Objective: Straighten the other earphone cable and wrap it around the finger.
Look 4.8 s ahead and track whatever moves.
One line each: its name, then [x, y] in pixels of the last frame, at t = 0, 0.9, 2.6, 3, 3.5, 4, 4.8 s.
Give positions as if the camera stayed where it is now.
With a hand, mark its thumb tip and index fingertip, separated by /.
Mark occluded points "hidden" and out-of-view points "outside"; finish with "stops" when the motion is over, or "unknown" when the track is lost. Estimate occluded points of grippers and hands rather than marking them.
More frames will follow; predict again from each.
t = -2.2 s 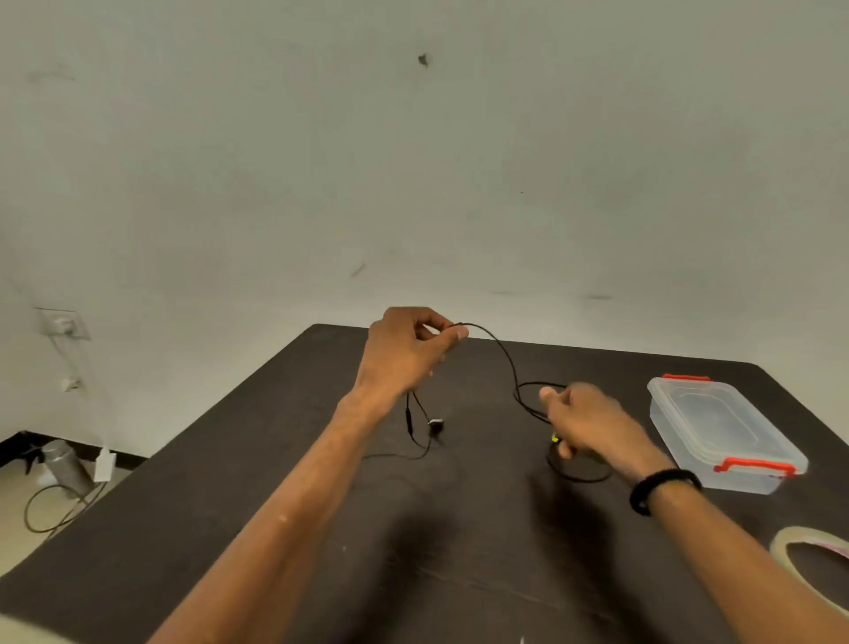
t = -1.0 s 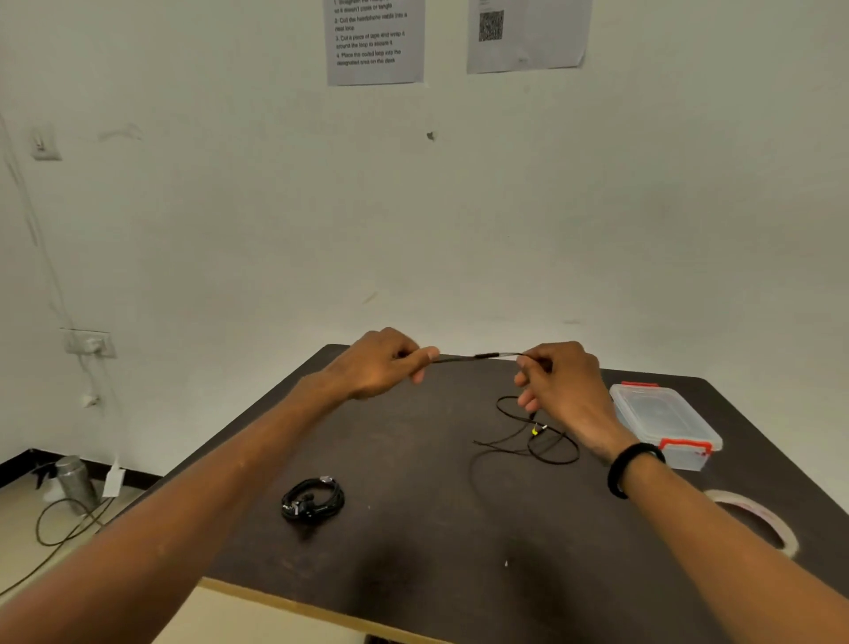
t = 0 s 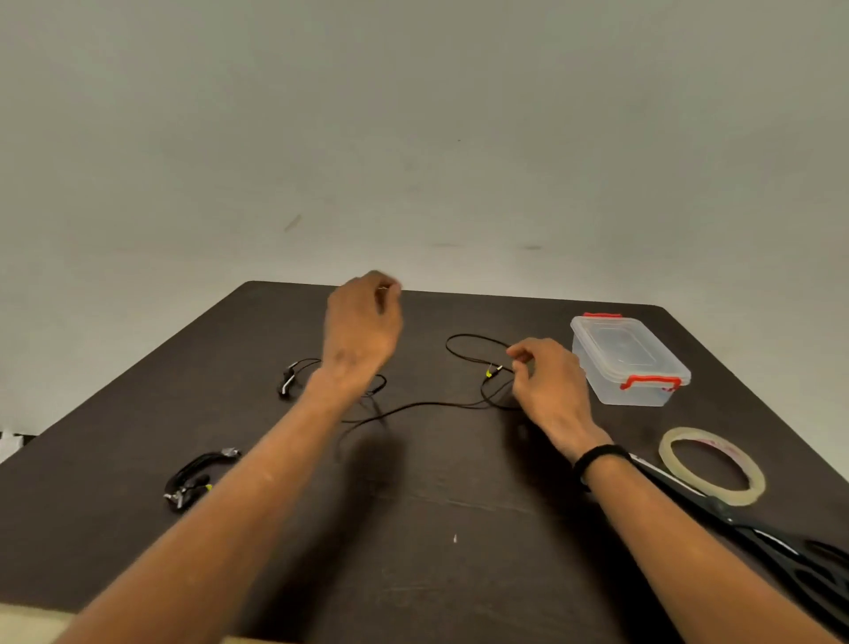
black wired earphones with yellow tag: [424, 402] [464, 402] [421, 399] [414, 401] [498, 382] [465, 393] [538, 376]
left hand: [395, 286]/[399, 289] [504, 311]/[498, 315] [494, 371]/[494, 380] [524, 366]/[486, 392] [499, 322]/[472, 367] [469, 305]/[448, 354] [524, 349]/[487, 389]
right hand: [517, 364]/[509, 357] [519, 334]/[506, 316] [511, 338]/[530, 347] [568, 326]/[561, 328] [493, 342]/[471, 376] [476, 342]/[493, 381] [573, 306]/[555, 340]

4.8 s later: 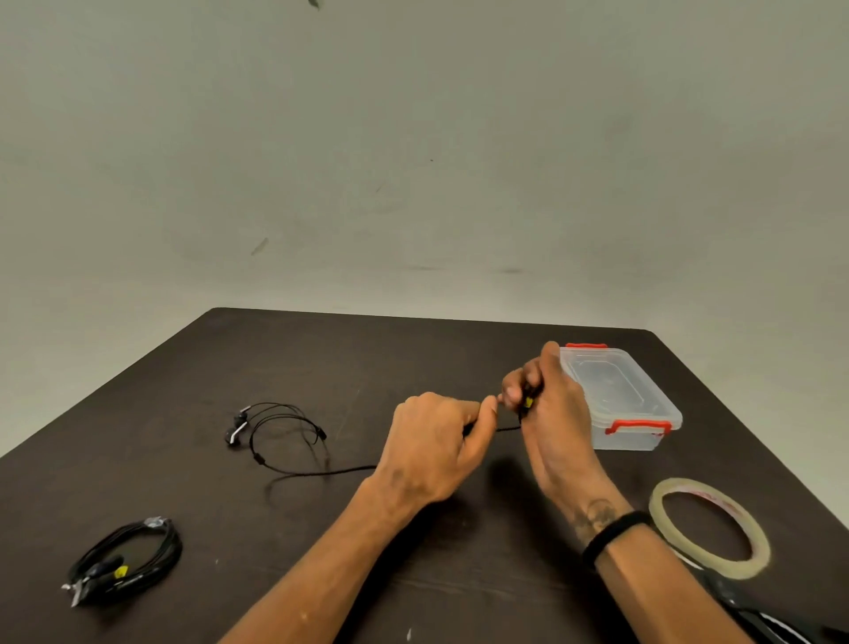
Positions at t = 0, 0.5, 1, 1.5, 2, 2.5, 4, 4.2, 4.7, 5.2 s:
black wired earphones with yellow tag: [511, 426] [462, 441] [469, 415] [519, 386] [457, 438] [463, 458] [457, 450] [458, 462] [487, 421] [519, 388]
left hand: [495, 396]/[454, 442] [457, 357]/[431, 413] [449, 361]/[436, 420] [486, 398]/[447, 438] [450, 352]/[420, 408] [448, 352]/[411, 410] [449, 357]/[418, 413] [446, 354]/[411, 412] [455, 378]/[437, 434] [495, 398]/[451, 446]
right hand: [550, 344]/[530, 385] [487, 365]/[424, 441] [545, 334]/[448, 408] [621, 334]/[504, 327] [504, 347]/[407, 419] [512, 344]/[436, 458] [472, 367]/[415, 467] [485, 354]/[431, 469] [562, 328]/[454, 408] [606, 330]/[501, 336]

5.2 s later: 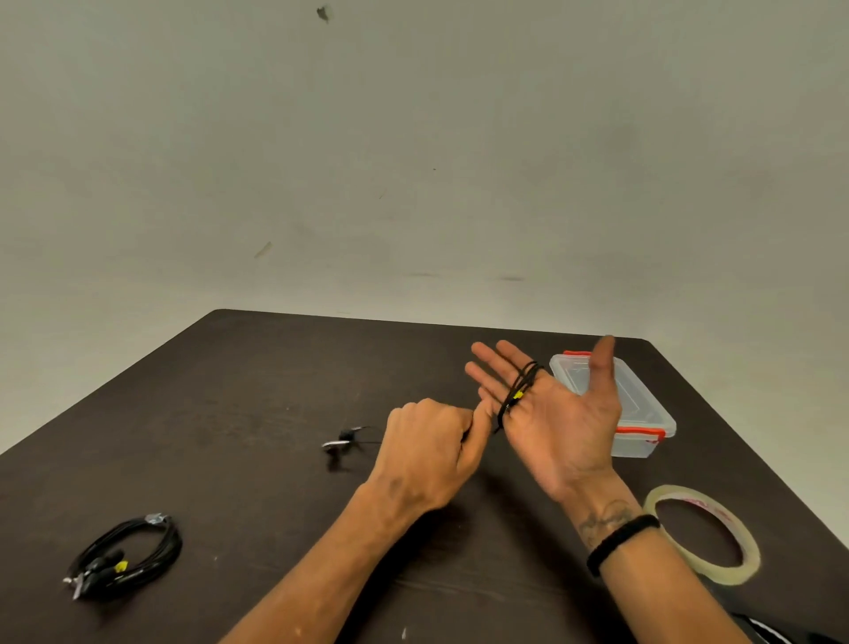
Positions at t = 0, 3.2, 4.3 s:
black wired earphones with yellow tag: [516, 393] [480, 415] [463, 413]
left hand: [492, 402]/[448, 448] [466, 380]/[453, 399] [442, 374]/[455, 383]
right hand: [601, 338]/[499, 341] [493, 357]/[467, 397] [486, 403]/[475, 396]

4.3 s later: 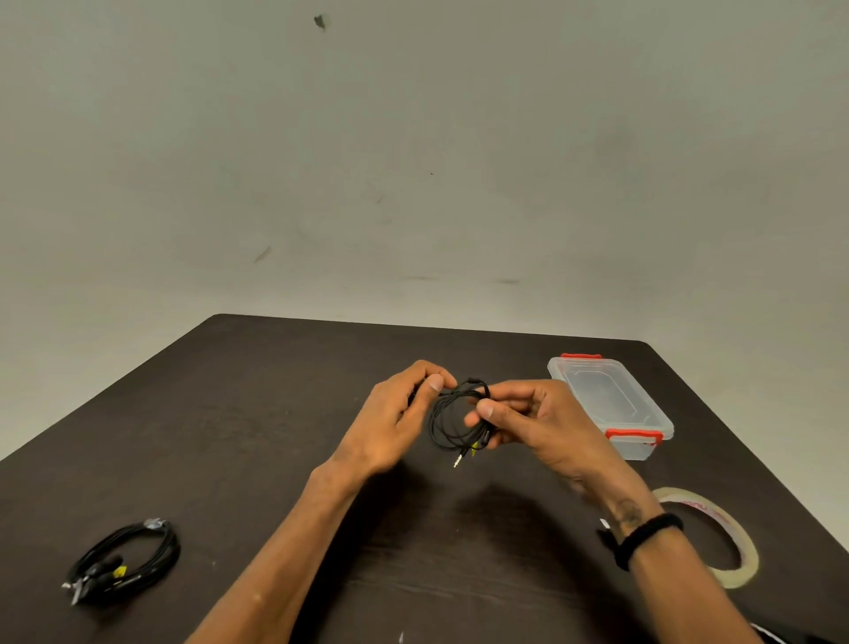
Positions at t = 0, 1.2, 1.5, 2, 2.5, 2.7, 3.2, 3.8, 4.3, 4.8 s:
black wired earphones with yellow tag: [460, 417] [458, 446] [459, 440] [468, 414] [475, 419] [480, 408] [464, 396] [473, 404] [467, 410] [458, 403]
left hand: [439, 378]/[452, 387] [462, 406]/[440, 431] [448, 386]/[420, 422] [466, 399]/[465, 405] [425, 380]/[440, 373] [477, 391]/[467, 390] [456, 388]/[440, 376] [467, 385]/[462, 411] [451, 374]/[400, 406] [420, 364]/[418, 378]
right hand: [482, 406]/[472, 399] [470, 417]/[458, 414] [472, 415]/[461, 420] [487, 387]/[473, 392] [492, 386]/[483, 393] [497, 382]/[487, 379] [484, 388]/[481, 372] [492, 388]/[486, 373] [489, 393]/[486, 381] [482, 387]/[469, 389]

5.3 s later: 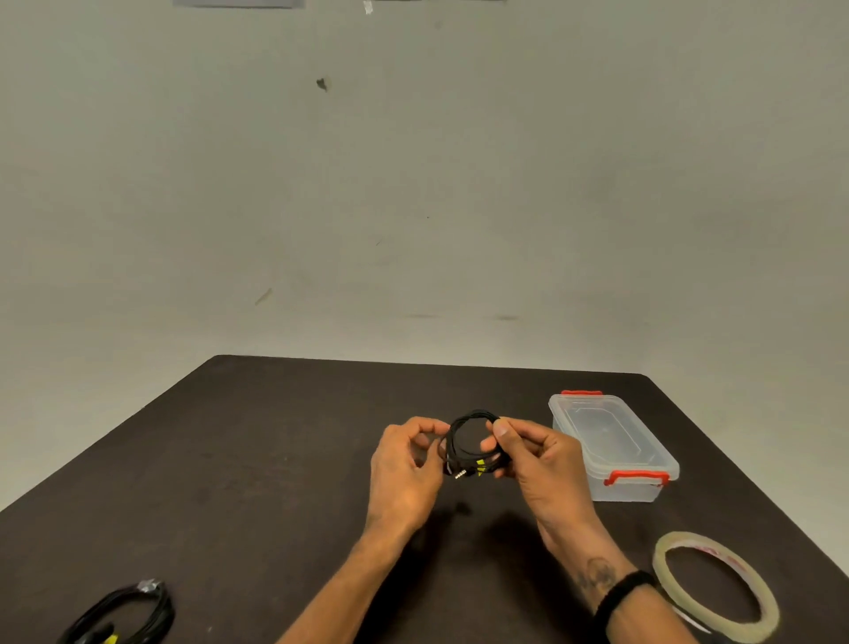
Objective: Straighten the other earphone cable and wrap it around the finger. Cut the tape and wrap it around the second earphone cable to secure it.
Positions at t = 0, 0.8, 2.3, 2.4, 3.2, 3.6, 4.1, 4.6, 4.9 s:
black wired earphones with yellow tag: [475, 445] [476, 443] [471, 446] [469, 443] [468, 466] [412, 527] [382, 559] [378, 551] [378, 551]
left hand: [443, 436]/[448, 428] [437, 420]/[460, 439] [442, 444]/[452, 437] [440, 441]/[454, 437] [438, 457]/[445, 449] [383, 506]/[393, 504] [386, 520]/[399, 514] [391, 476]/[403, 461] [572, 564]/[569, 541]
right hand: [498, 424]/[488, 425] [499, 424]/[488, 425] [496, 429]/[490, 421] [495, 428]/[490, 415] [492, 456]/[491, 433] [435, 524]/[438, 512] [402, 548]/[428, 549] [455, 544]/[471, 555] [645, 623]/[658, 612]

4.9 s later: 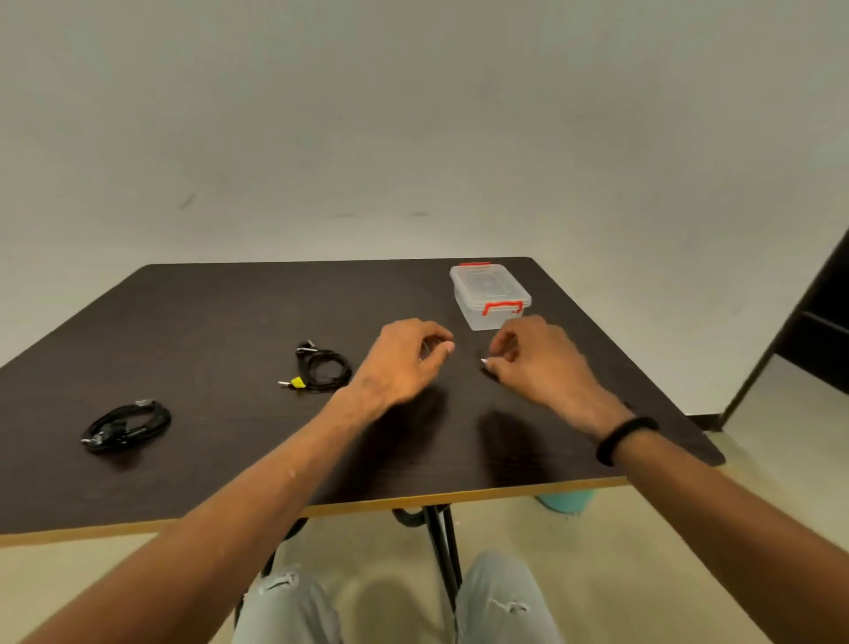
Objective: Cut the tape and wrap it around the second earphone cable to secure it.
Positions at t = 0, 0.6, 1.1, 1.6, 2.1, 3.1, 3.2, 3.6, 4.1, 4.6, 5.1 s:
black-handled scissors: [488, 363] [586, 404] [575, 366] [545, 359] [570, 370] [571, 332] [567, 341] [558, 346] [561, 352] [559, 354] [552, 361]
left hand: [449, 345]/[450, 337] [524, 364]/[507, 350] [521, 362]/[511, 358] [510, 364]/[513, 366] [485, 350]/[484, 354] [482, 355]/[480, 356] stops
right hand: [487, 361]/[496, 357] [639, 420]/[604, 401] [578, 388]/[586, 365] [567, 374]/[566, 361] [597, 377]/[587, 363] [602, 349]/[645, 324] [598, 351]/[638, 324] [595, 349]/[628, 322] [600, 355]/[639, 329] [590, 370]/[636, 339] [576, 371]/[624, 351]

